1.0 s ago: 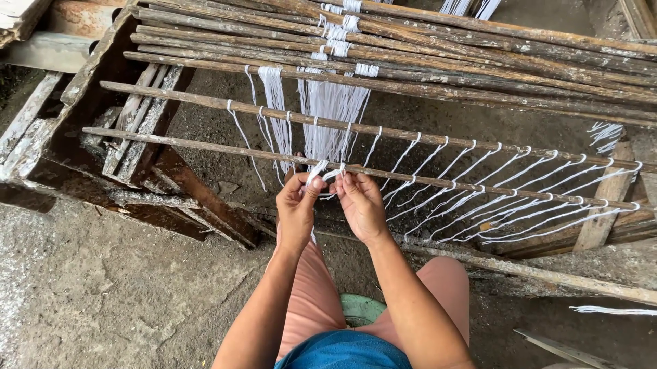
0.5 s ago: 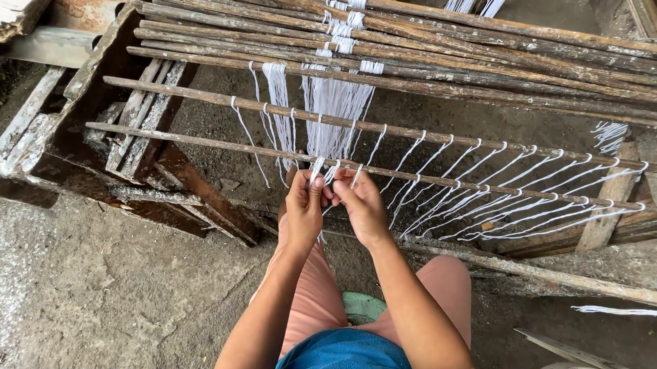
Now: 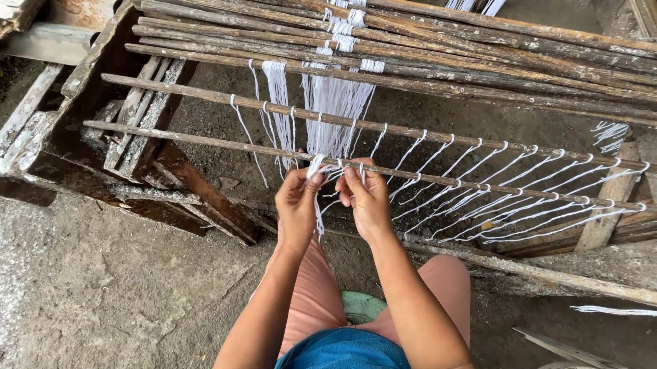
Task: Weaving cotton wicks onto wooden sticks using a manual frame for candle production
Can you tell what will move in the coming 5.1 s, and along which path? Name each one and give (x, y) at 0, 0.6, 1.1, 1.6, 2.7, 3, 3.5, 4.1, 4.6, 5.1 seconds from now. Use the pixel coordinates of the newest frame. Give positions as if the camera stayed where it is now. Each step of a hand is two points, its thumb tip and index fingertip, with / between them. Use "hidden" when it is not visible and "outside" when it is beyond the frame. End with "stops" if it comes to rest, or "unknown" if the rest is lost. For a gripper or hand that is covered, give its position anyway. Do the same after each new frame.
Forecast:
bunch of white cotton wicks: (314, 168) (303, 166) (306, 167) (308, 166) (302, 165) (270, 161) stops
single white cotton wick: (362, 176) (364, 189) (352, 191) (359, 191) (354, 184) stops
single white cotton wick: hidden hidden hidden hidden hidden (317, 167) (315, 166) (312, 172) (315, 183) (321, 181)
left hand: (316, 173)/(318, 174) (307, 167)/(312, 170) (310, 169)/(314, 171) (310, 169)/(314, 166) (296, 171)/(298, 162) (272, 165)/(277, 160) (271, 166)/(277, 163) (274, 161)/(277, 159) stops
right hand: (347, 170)/(345, 168) (369, 175)/(351, 180) (356, 197)/(339, 211) (346, 217)/(342, 222) (310, 173)/(310, 163) (292, 164)/(292, 152) (287, 160)/(288, 157) (298, 165)/(287, 170) (318, 164)/(299, 175) (338, 154)/(300, 174)

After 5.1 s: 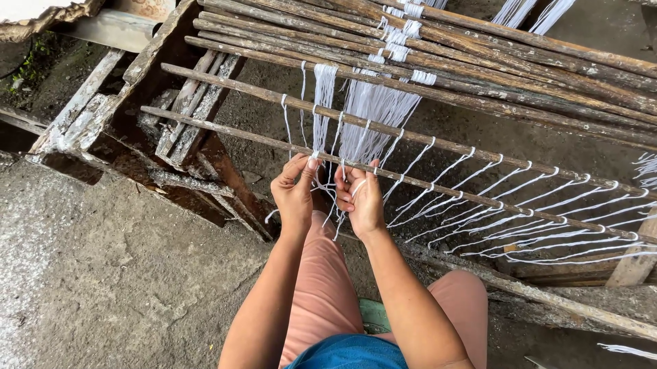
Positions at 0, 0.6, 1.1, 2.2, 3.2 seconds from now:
bunch of white cotton wicks: (313, 160) (314, 156) (309, 162) (269, 152) (257, 155)
left hand: (316, 161)/(318, 160) (314, 159)/(319, 159) (298, 166)/(300, 167) (261, 158)/(265, 161) (249, 172)/(251, 172)
right hand: (378, 162)/(336, 177) (343, 231)/(340, 245) (308, 192)/(299, 194) (301, 202)/(292, 200) (265, 172)/(257, 169)

